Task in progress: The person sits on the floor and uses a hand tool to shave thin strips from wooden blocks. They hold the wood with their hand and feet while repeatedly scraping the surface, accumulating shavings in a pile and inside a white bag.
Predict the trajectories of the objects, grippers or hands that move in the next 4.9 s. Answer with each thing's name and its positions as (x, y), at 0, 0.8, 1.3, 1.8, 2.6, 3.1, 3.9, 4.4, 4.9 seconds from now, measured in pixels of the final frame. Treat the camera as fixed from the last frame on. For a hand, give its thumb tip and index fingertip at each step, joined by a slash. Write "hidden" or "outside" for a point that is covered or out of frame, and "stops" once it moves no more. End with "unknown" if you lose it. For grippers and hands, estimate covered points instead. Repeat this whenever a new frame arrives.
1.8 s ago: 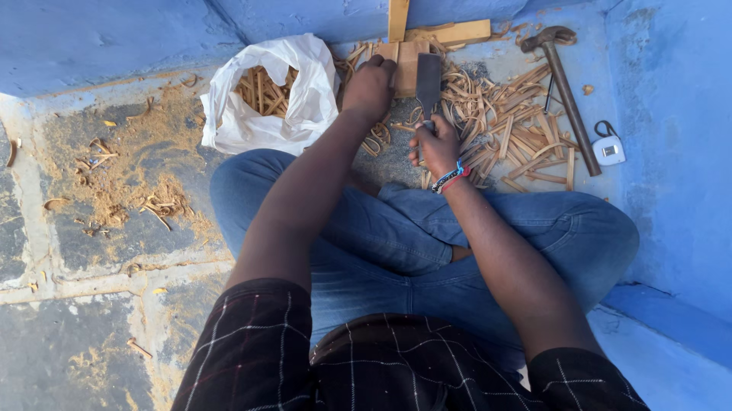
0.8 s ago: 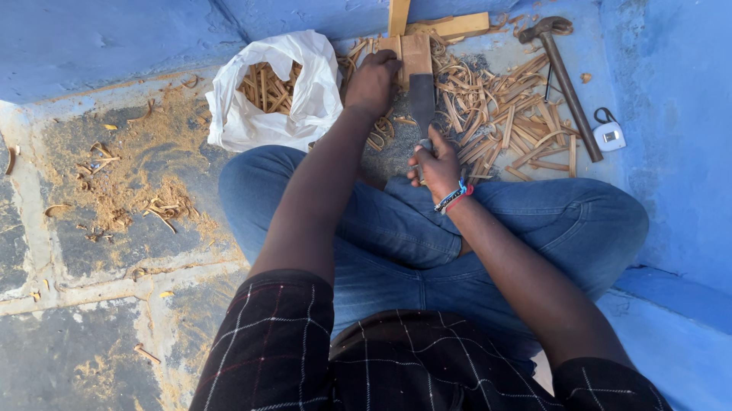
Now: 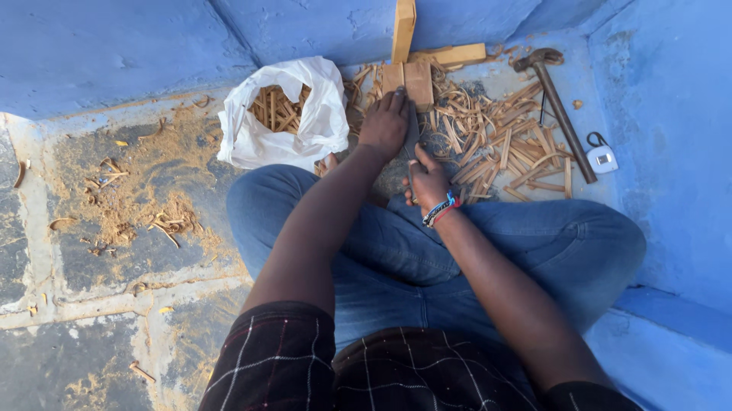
wide flat chisel: (411, 137) (408, 120) (411, 110) (411, 99) (404, 93) (461, 91) (437, 100) (429, 103) (426, 105)
left hand: (404, 116)/(408, 94) (406, 124)/(408, 101) (409, 117)/(410, 94) (411, 110)/(412, 87) (404, 109)/(403, 101) (377, 94)/(378, 69) (398, 102)/(402, 96) (398, 100)/(401, 98) (405, 100)/(407, 90)
right hand: (411, 161)/(415, 143) (410, 147)/(408, 132) (412, 138)/(408, 126) (416, 133)/(411, 122) (413, 122)/(411, 111) (446, 123)/(460, 106) (429, 126)/(440, 109) (426, 130)/(432, 111) (424, 130)/(430, 113)

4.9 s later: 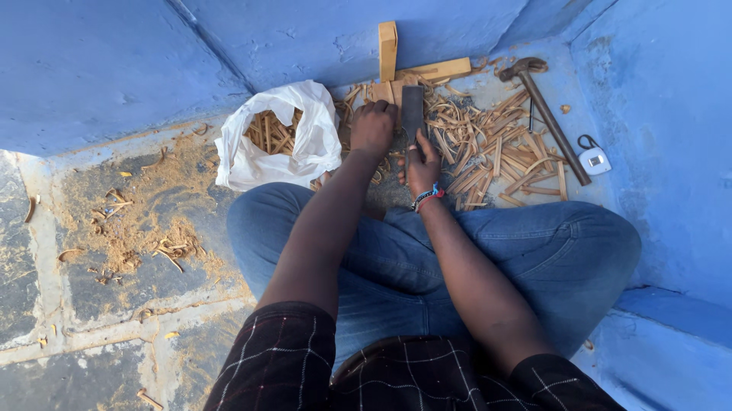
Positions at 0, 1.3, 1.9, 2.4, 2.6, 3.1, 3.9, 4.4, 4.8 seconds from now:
wide flat chisel: (413, 123) (408, 140) (399, 137) (397, 114) (406, 112) (406, 118) (408, 135) (406, 141) (410, 149)
left hand: (392, 119)/(394, 110) (402, 137)/(401, 110) (400, 151)/(400, 128) (399, 127)/(405, 99) (391, 130)/(393, 96) (379, 125)/(383, 119) (385, 123)/(386, 118) (381, 125)/(383, 97) (408, 144)/(410, 118)
right hand: (411, 147)/(417, 130) (402, 172)/(406, 153) (405, 164)/(400, 150) (401, 138)/(402, 122) (401, 137)/(407, 119) (402, 149)/(412, 129) (405, 160)/(414, 143) (404, 165)/(412, 147) (405, 170)/(409, 156)

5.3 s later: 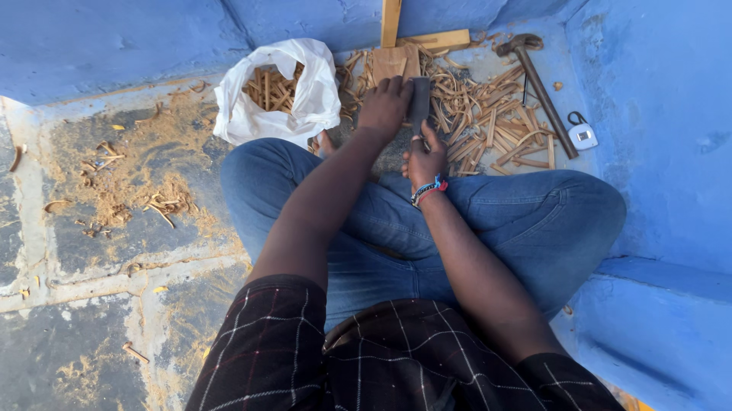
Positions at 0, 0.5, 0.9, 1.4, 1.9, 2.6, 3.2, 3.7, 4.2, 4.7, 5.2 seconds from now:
wide flat chisel: (419, 112) (417, 113) (419, 108) (418, 111) (408, 120) (405, 131) (400, 111) (398, 97) (409, 94) (410, 119) (399, 103)
left hand: (402, 110)/(406, 81) (396, 98)/(400, 93) (396, 97)/(402, 87) (391, 99)/(402, 72) (386, 95)/(392, 86) (399, 114)/(399, 86) (400, 120)/(380, 106) (400, 103)/(408, 123) (405, 103)/(408, 118) (412, 118)/(424, 134) (402, 106)/(412, 125)
right hand: (415, 137)/(421, 121) (414, 136)/(421, 120) (415, 136)/(421, 120) (412, 136)/(419, 121) (409, 145)/(413, 129) (404, 142)/(406, 127) (407, 131)/(404, 117) (401, 124)/(402, 108) (409, 124)/(413, 107) (415, 134)/(412, 126) (406, 126)/(404, 114)

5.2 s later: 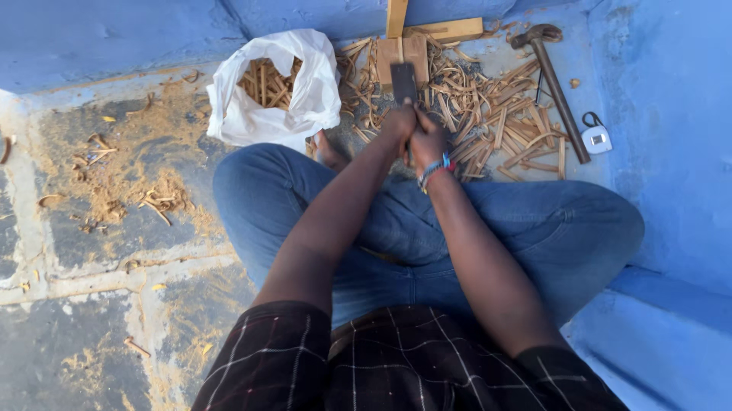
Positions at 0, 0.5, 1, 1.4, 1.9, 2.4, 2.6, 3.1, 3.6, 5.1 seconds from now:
wide flat chisel: (405, 96) (405, 92) (440, 99) (424, 111) (430, 120) (418, 117) (414, 116) (406, 131) (414, 111) (405, 84)
thin wooden stick: (400, 50) (401, 59) (401, 68) (398, 72) (411, 69) stops
left hand: (408, 99)/(419, 118) (402, 88)/(409, 107) (400, 103)/(404, 89) (403, 100)/(402, 90) (413, 106)/(397, 102) (419, 117)/(432, 137) (415, 118)/(429, 139) (408, 126)/(422, 145) (413, 114)/(423, 132) (408, 80)/(418, 101)
right hand: (411, 121)/(409, 107) (409, 114)/(410, 99) (432, 122)/(443, 104) (424, 133)/(430, 116) (428, 138)/(432, 121) (427, 143)/(424, 128) (424, 142)/(420, 129) (418, 150)/(413, 137) (422, 137)/(417, 123) (414, 117)/(410, 100)

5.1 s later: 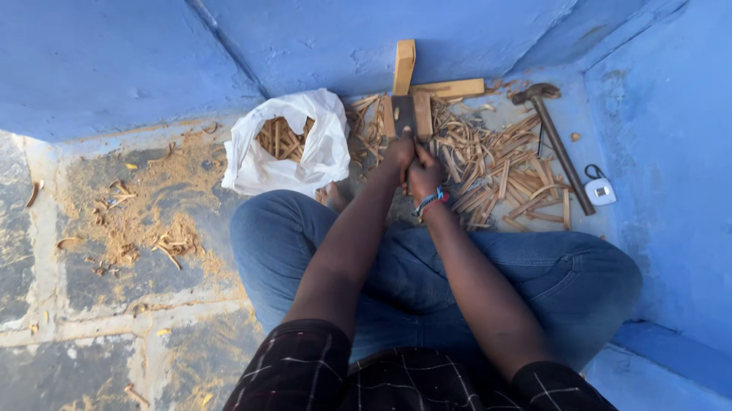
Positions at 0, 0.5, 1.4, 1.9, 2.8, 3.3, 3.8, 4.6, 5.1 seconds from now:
wide flat chisel: (405, 127) (411, 135) (417, 157) (408, 140) (420, 150) (414, 158) (414, 148) (457, 150) (481, 148)
left hand: (407, 123)/(417, 143) (412, 132)/(415, 149) (416, 154)/(432, 174) (409, 136)/(423, 156) (419, 147)/(429, 164) (418, 155)/(431, 173) (416, 150)/(419, 168) (422, 167)/(426, 167) (481, 230)/(484, 210)
right hand: (413, 157)/(410, 141) (416, 164)/(417, 146) (424, 187)/(421, 168) (416, 169)/(410, 153) (427, 181)/(421, 162) (426, 187)/(418, 171) (417, 179)/(419, 165) (442, 166)/(450, 157) unknown

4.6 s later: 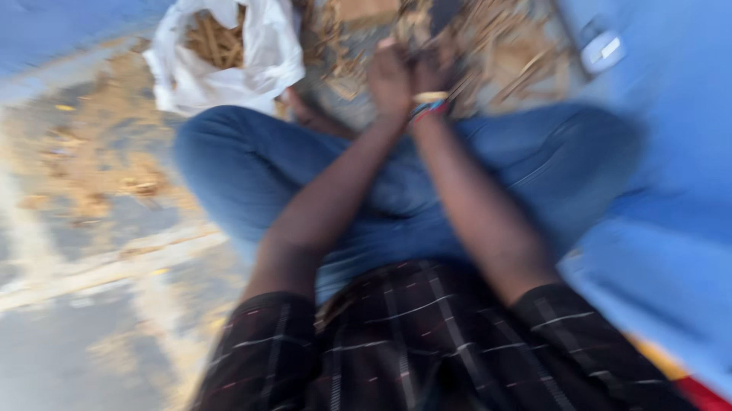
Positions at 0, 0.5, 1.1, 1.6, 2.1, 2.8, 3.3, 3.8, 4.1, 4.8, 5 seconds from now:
wide flat chisel: (441, 18) (471, 9) outside outside (413, 4) (396, 5) (393, 4) (395, 6) (390, 9) (389, 24) (385, 26)
left hand: (396, 50)/(402, 49) (471, 120)/(473, 94) (469, 129)/(492, 104) outside (350, 7)/outside (360, 10)/outside (352, 10)/outside (354, 8)/outside (361, 6)/outside (389, 26)/(402, 52) (389, 28)/(408, 55)

